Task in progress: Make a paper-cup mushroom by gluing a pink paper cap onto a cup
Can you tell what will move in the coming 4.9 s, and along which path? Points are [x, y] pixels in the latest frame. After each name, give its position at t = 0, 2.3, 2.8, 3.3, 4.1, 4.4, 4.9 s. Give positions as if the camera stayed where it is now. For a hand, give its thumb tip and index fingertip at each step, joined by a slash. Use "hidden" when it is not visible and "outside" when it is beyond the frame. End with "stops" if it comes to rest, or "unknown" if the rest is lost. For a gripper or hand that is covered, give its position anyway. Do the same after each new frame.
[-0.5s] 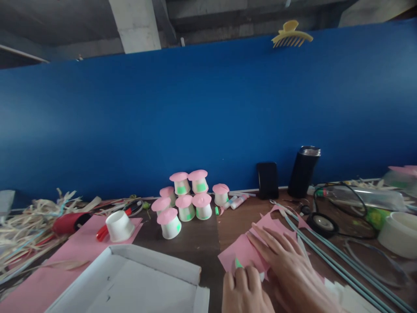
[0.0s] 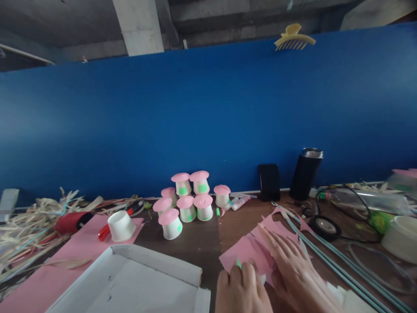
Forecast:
right hand: [281, 264]/[260, 228] [279, 268]/[250, 229] [279, 275]/[250, 229] [276, 272]/[254, 233] [287, 281]/[262, 243] [291, 284]/[262, 243] [297, 251]/[281, 224]

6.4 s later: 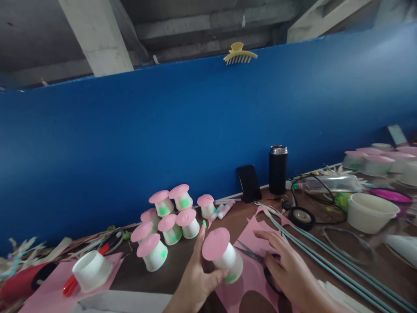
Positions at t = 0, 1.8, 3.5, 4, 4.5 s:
paper cup mushroom with pink cap: [222, 255] [247, 244] [245, 240] [241, 239] [228, 232]
left hand: [226, 269]/[202, 225] [223, 254]/[210, 230] [232, 258]/[230, 268] [229, 257]/[227, 266] [220, 249]/[218, 257]
right hand: [269, 252]/[254, 233] [257, 246]/[264, 250] [258, 250]/[264, 254] [256, 248]/[262, 256] [246, 241]/[245, 230]

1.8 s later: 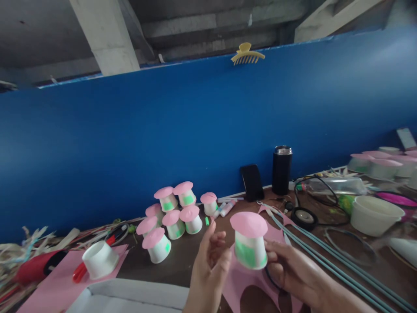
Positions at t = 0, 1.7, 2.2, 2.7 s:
paper cup mushroom with pink cap: [250, 240] [247, 236] [244, 235] [231, 228]
left hand: [227, 248]/[214, 226] [234, 253]/[232, 262] [232, 251]/[230, 260] [223, 244]/[221, 252]
right hand: [260, 242]/[266, 246] [260, 246]/[266, 250] [258, 244]/[264, 252] [249, 237]/[248, 227]

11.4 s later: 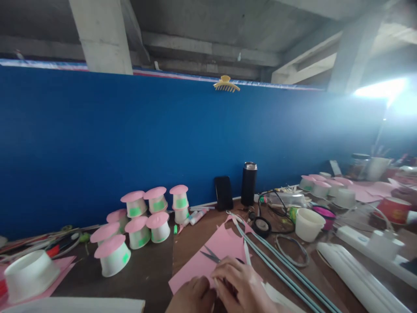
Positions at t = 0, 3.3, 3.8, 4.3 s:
left hand: [209, 301]/[211, 298] [204, 287]/[207, 291] stops
right hand: [220, 279]/[212, 280] [309, 194]/[312, 188] [301, 199]/[303, 194] unknown

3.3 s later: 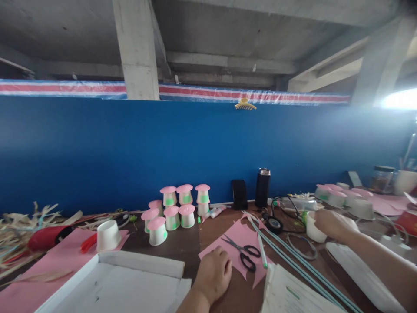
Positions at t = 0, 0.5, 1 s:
right hand: [318, 198]/[321, 194] [310, 202]/[313, 198] unknown

